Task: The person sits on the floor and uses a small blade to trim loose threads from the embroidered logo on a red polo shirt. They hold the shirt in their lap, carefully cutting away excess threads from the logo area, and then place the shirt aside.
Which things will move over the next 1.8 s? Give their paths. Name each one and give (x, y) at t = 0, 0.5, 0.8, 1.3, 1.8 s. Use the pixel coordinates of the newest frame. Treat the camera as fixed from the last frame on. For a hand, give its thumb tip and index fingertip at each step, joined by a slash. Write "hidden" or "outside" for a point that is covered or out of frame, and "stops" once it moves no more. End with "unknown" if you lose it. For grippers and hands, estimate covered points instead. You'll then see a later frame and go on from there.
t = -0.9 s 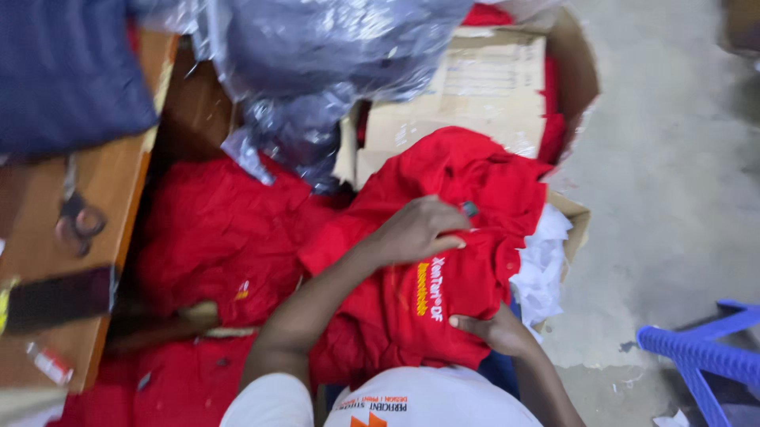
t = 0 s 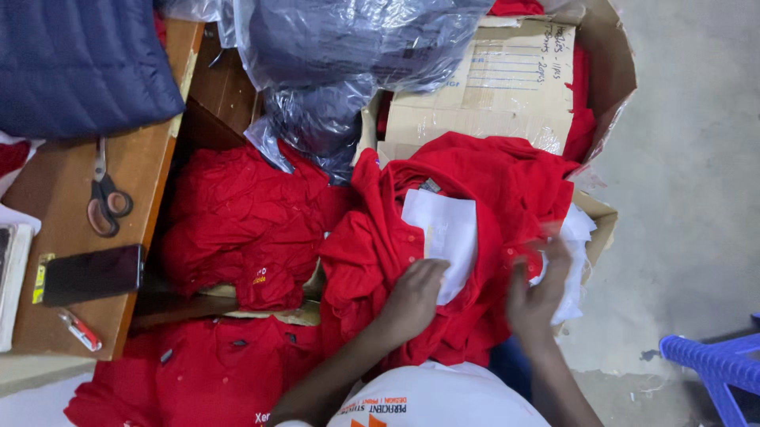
left hand: (444, 283)/(451, 274) (413, 281)/(397, 269) (398, 258)/(404, 253) (408, 283)/(387, 259) (410, 298)/(403, 267)
right hand: (514, 263)/(520, 251) (454, 269)/(494, 248) (444, 270)/(502, 212) (488, 311)/(478, 248) (468, 264)/(501, 239)

